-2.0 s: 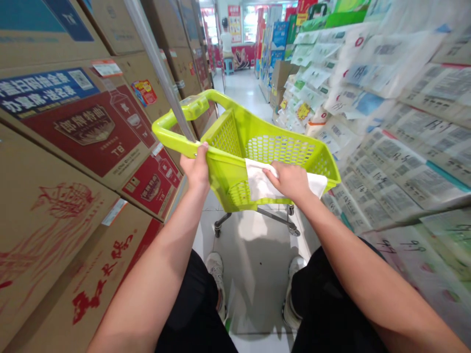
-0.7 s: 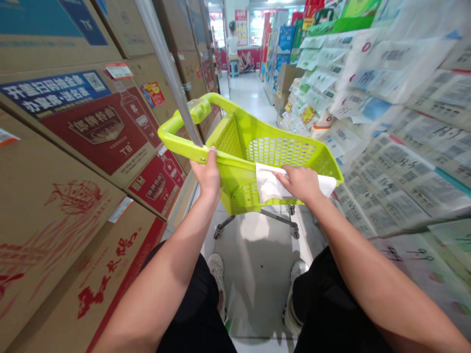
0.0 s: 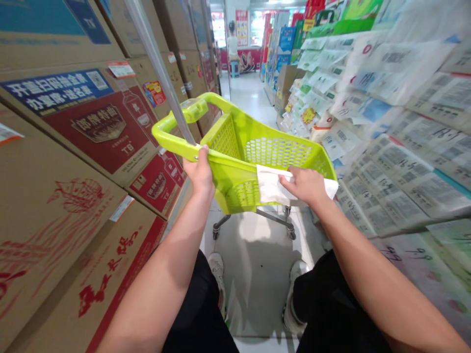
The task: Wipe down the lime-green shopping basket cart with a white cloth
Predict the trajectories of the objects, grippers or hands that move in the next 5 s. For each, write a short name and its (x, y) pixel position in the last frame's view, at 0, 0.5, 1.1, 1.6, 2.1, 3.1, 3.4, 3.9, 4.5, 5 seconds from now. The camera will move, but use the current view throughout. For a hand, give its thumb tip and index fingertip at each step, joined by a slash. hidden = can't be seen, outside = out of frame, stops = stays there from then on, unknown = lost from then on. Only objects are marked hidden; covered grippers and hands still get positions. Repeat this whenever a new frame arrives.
lime-green shopping basket cart: (249, 157) (254, 148) (253, 155) (261, 154) (267, 155) (254, 153) (251, 151) (255, 156) (256, 156) (260, 156)
white cloth: (291, 187) (256, 180) (295, 182) (286, 182) (292, 184) (280, 182) (262, 181) (299, 182) (295, 185) (289, 184)
left hand: (206, 143)/(198, 150) (220, 150)/(210, 153) (216, 149)/(205, 151) (226, 149)/(215, 151) (233, 152)/(218, 153) (220, 153)/(207, 152) (218, 151)/(208, 153) (222, 150)/(210, 152) (218, 146)/(209, 152) (226, 153)/(212, 153)
right hand: (279, 176)/(290, 176) (239, 172)/(249, 163) (282, 162)/(287, 164) (272, 158)/(276, 170) (276, 163)/(279, 172) (266, 162)/(269, 168) (252, 162)/(258, 168) (286, 161)/(290, 168) (285, 162)/(290, 172) (278, 163)/(282, 171)

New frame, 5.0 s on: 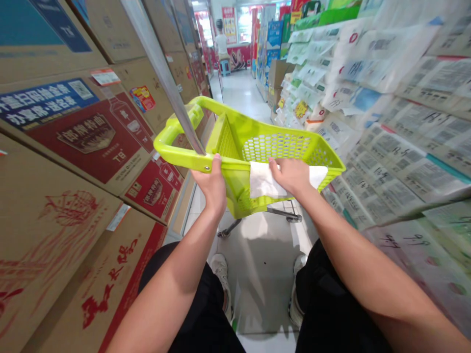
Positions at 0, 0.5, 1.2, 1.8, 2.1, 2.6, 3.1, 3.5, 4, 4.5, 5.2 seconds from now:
lime-green shopping basket cart: (252, 155) (240, 157) (245, 151) (249, 153) (251, 152) (251, 154) (248, 156) (255, 153) (248, 153) (255, 149) (248, 154)
white cloth: (284, 180) (293, 184) (249, 180) (273, 180) (260, 181) (279, 181) (280, 182) (278, 182) (282, 182) (261, 179) (287, 180)
left hand: (216, 154)/(204, 155) (197, 150)/(191, 156) (209, 153)/(200, 155) (219, 154)/(205, 154) (216, 152)/(207, 154) (220, 152)/(206, 154) (210, 147)/(202, 150) (221, 151)/(210, 152) (214, 146)/(208, 150) (222, 153)/(211, 153) (213, 148)/(202, 149)
right hand: (271, 160)/(276, 168) (284, 165)/(290, 171) (241, 166)/(249, 168) (254, 171)/(271, 168) (242, 171)/(259, 169) (257, 174)/(274, 168) (263, 175)/(275, 170) (253, 176)/(269, 169) (265, 173)/(272, 167) (239, 169)/(254, 168) (266, 172)/(276, 167)

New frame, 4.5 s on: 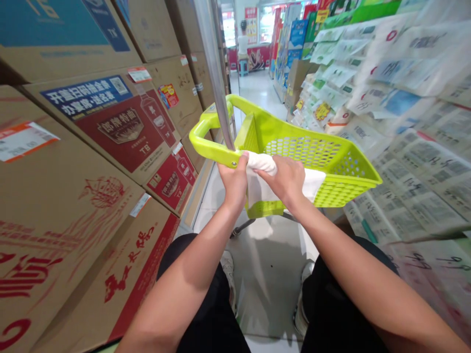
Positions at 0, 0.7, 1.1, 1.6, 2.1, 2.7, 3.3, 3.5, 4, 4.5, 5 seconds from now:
white cloth: (280, 180) (306, 183) (279, 180) (305, 181) (277, 183) (298, 184) (314, 186) (309, 185) (304, 181) (294, 179) (314, 188)
left hand: (245, 151)/(233, 151) (236, 145)/(224, 146) (247, 150)/(233, 152) (242, 150)/(227, 149) (245, 153)/(239, 155) (242, 153)/(237, 155) (243, 152)/(238, 153) (248, 153)/(244, 155) (250, 150)/(243, 151) (251, 151)/(242, 151) (236, 153)/(229, 153)
right hand: (258, 168)/(272, 168) (284, 173)/(294, 169) (262, 170)/(271, 164) (284, 174)/(295, 166) (262, 160)/(264, 161) (280, 162)/(283, 169) (303, 162)/(307, 172) (294, 161)/(293, 168) (292, 157)/(296, 162) (274, 152)/(280, 168) (290, 161)/(296, 175)

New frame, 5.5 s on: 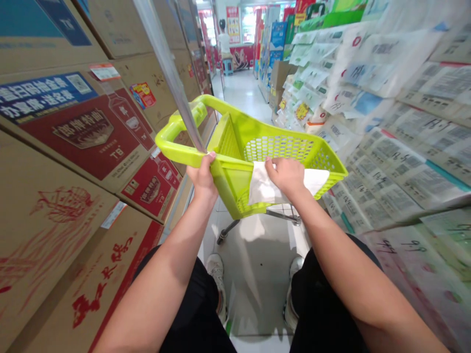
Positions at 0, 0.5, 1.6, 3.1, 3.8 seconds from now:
white cloth: (284, 183) (281, 183) (267, 189) (300, 186) (293, 187)
left hand: (212, 153)/(206, 155) (217, 155)/(213, 156) (222, 158)/(219, 163) (206, 149)/(204, 154) (197, 146)/(194, 150)
right hand: (267, 159)/(273, 170) (264, 162)/(266, 171) (247, 163)/(254, 173) (280, 174)/(287, 174) (272, 175)/(281, 176)

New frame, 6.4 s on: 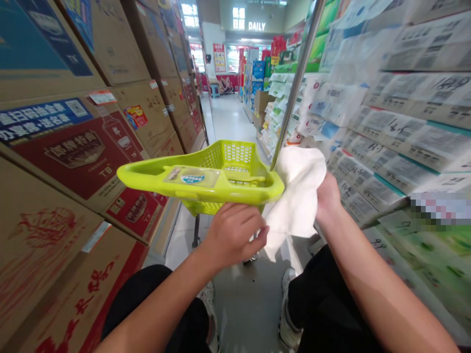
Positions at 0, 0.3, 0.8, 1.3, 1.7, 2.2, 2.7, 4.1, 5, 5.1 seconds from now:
lime-green shopping basket cart: (224, 176) (227, 181) (223, 181) (219, 182) (215, 180) (207, 174) (204, 175) (233, 172) stops
white cloth: (296, 194) (334, 152) (265, 189) (271, 190) (265, 178) (270, 191) hidden (265, 181) (270, 189) (279, 187)
left hand: (258, 227)/(255, 232) (179, 185)/(175, 178) (214, 183)/(208, 183) (215, 181)/(211, 183) (214, 180)/(210, 182) (222, 184)/(219, 184) (215, 183)/(206, 163) (217, 184)/(205, 179) (211, 192)/(201, 197) (208, 191)/(198, 196)
right hand: (313, 155)/(284, 159) (348, 154)/(303, 137) (259, 163)/(267, 175) (262, 161)/(268, 170) (271, 166)/(269, 172) (252, 159)/(260, 172) unknown

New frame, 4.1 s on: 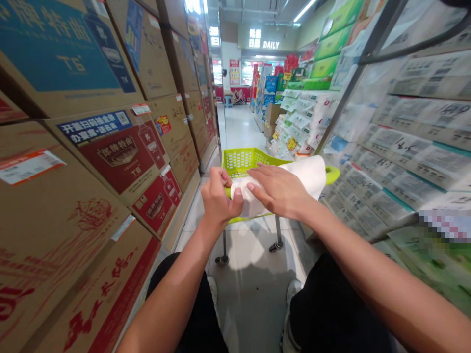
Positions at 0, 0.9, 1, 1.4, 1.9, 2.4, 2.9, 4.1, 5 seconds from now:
lime-green shopping basket cart: (252, 176) (252, 177) (251, 176) (255, 178) (253, 180) (250, 183) (252, 190) (262, 188) (264, 186)
white cloth: (278, 186) (282, 194) (289, 192) (277, 192) (278, 191) (304, 187) (301, 185) (292, 204) (287, 200)
left hand: (239, 186)/(229, 181) (233, 193)/(225, 196) (230, 191)/(223, 195) (238, 190)/(225, 197) (232, 186)/(227, 195) (292, 223)/(284, 194) (247, 200)/(240, 192) (253, 213)/(245, 204) (239, 205)/(233, 205)
right hand: (251, 182)/(253, 174) (252, 169)/(256, 167) (261, 177)/(262, 167) (238, 186)/(245, 188) (257, 182)/(260, 168) (283, 173)/(285, 185) (301, 173)/(301, 190) (280, 196)/(287, 196) (268, 190)/(276, 192)

